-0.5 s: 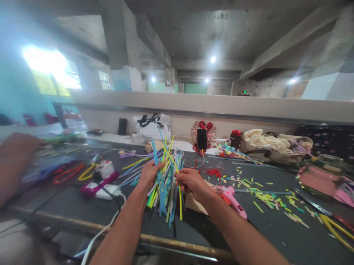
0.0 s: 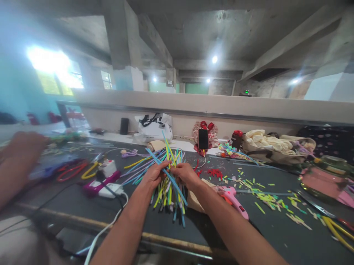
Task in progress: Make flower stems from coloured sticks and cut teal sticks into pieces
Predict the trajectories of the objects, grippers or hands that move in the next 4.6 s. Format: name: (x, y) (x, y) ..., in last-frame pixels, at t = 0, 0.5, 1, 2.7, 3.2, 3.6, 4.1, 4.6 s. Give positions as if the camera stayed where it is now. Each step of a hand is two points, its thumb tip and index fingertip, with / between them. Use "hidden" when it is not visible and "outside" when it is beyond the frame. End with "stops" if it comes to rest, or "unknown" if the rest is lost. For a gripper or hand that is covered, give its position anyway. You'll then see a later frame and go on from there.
bunch of yellow sticks: (172, 166) (174, 164) (177, 161) (187, 176) (184, 177) (181, 177) (178, 172) (177, 169)
left hand: (171, 163)/(171, 163) (171, 163)/(167, 166) (171, 163)/(168, 163) (170, 171)/(166, 173) unknown
right hand: (170, 169)/(175, 173) (170, 169)/(169, 169) (173, 165)/(172, 165) (181, 168)/(180, 169) (178, 171)/(177, 172) (175, 171)/(174, 171) (173, 169)/(174, 172) (172, 163)/(170, 165)

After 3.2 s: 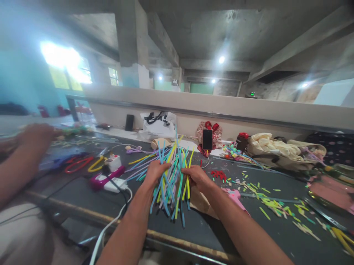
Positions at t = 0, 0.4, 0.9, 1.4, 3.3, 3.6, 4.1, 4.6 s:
pile of multicoloured sticks: (172, 182) (171, 181) (170, 180) (169, 181) hidden (175, 171) (171, 163) (179, 175)
bunch of yellow sticks: (188, 177) (184, 176) (182, 171) (181, 168) (194, 152) (203, 174) (224, 179) (237, 163)
right hand: (181, 171)/(180, 171) (178, 169)/(178, 170) (178, 168)/(178, 171) (176, 162)/(174, 164) (191, 144)/(191, 148) (198, 163)/(199, 168) (222, 167)/(219, 169) (238, 156)/(235, 159)

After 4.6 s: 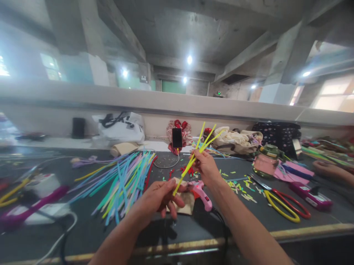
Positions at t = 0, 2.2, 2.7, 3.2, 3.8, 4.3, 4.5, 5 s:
bunch of yellow sticks: (194, 158) (210, 224) (205, 221) (167, 218) (159, 187) (156, 182) (157, 183) (153, 206)
pink glue gun: (198, 189) (198, 189) (198, 189) (198, 189) (198, 188) (200, 189) (204, 188) (209, 188)
brown cardboard piece: (181, 201) (181, 201) (181, 201) (181, 201) (181, 201) (179, 199) (183, 198) (191, 199)
left hand: (178, 183)/(186, 191) (207, 228)/(210, 256) unknown
right hand: (194, 151)/(193, 155) (212, 216)/(204, 223) (217, 190)/(212, 196) (210, 190)/(205, 187) (206, 204)/(204, 192) (210, 202)/(206, 196) (214, 202)/(210, 195) (220, 200)/(217, 196)

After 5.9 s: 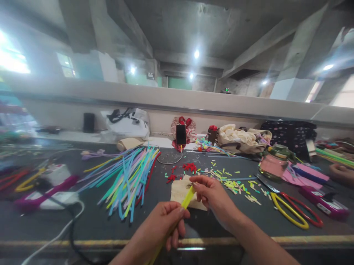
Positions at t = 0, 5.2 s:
bunch of yellow sticks: (180, 210) (157, 174)
left hand: (187, 208)/(188, 219) (149, 193)/(159, 182)
right hand: (193, 186)/(189, 183) (145, 160)/(144, 163)

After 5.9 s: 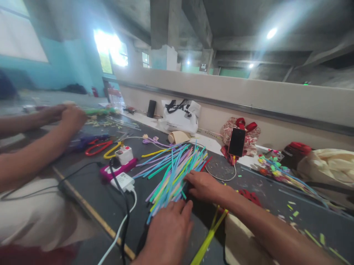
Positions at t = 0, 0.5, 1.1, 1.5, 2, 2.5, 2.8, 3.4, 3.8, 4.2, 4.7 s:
pile of multicoloured sticks: (173, 175) (179, 168) (180, 172) (173, 181) (167, 179) (170, 178) (170, 176) (169, 175) (168, 177) (168, 176) (182, 174)
bunch of teal sticks: hidden hidden hidden hidden hidden (166, 151) (164, 163) (169, 151) (164, 166) (167, 144) (318, 182)
left hand: (187, 222)/(192, 205) (177, 187)/(180, 184) (190, 203)/(193, 196) (189, 207)/(194, 196) (190, 209)/(193, 204) (189, 210)/(194, 200) (190, 211)/(193, 204) (192, 213)/(194, 202) (191, 213)/(193, 205) (192, 213)/(194, 203) (196, 209)/(201, 199)
right hand: (193, 191)/(187, 183) (204, 179)/(198, 177) (236, 189)/(230, 189) (175, 167)/(172, 170) (167, 164)/(165, 165) (172, 151)/(168, 149) (170, 159)/(168, 160) (170, 154)/(168, 151) (169, 160)/(167, 162) (172, 145)/(169, 144) (307, 182)/(304, 180)

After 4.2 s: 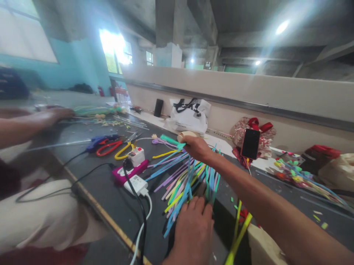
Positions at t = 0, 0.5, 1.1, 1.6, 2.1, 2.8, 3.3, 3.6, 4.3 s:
pile of multicoloured sticks: (184, 180) (205, 181) (233, 221) stops
bunch of yellow sticks: (236, 243) (236, 243) (236, 243) (251, 255) (305, 252) stops
bunch of teal sticks: (180, 146) outside outside hidden outside outside outside outside outside
left hand: (210, 222)/(211, 209) (219, 219)/(222, 208) outside outside outside outside outside outside outside
right hand: (185, 146)/(181, 145) outside outside unknown

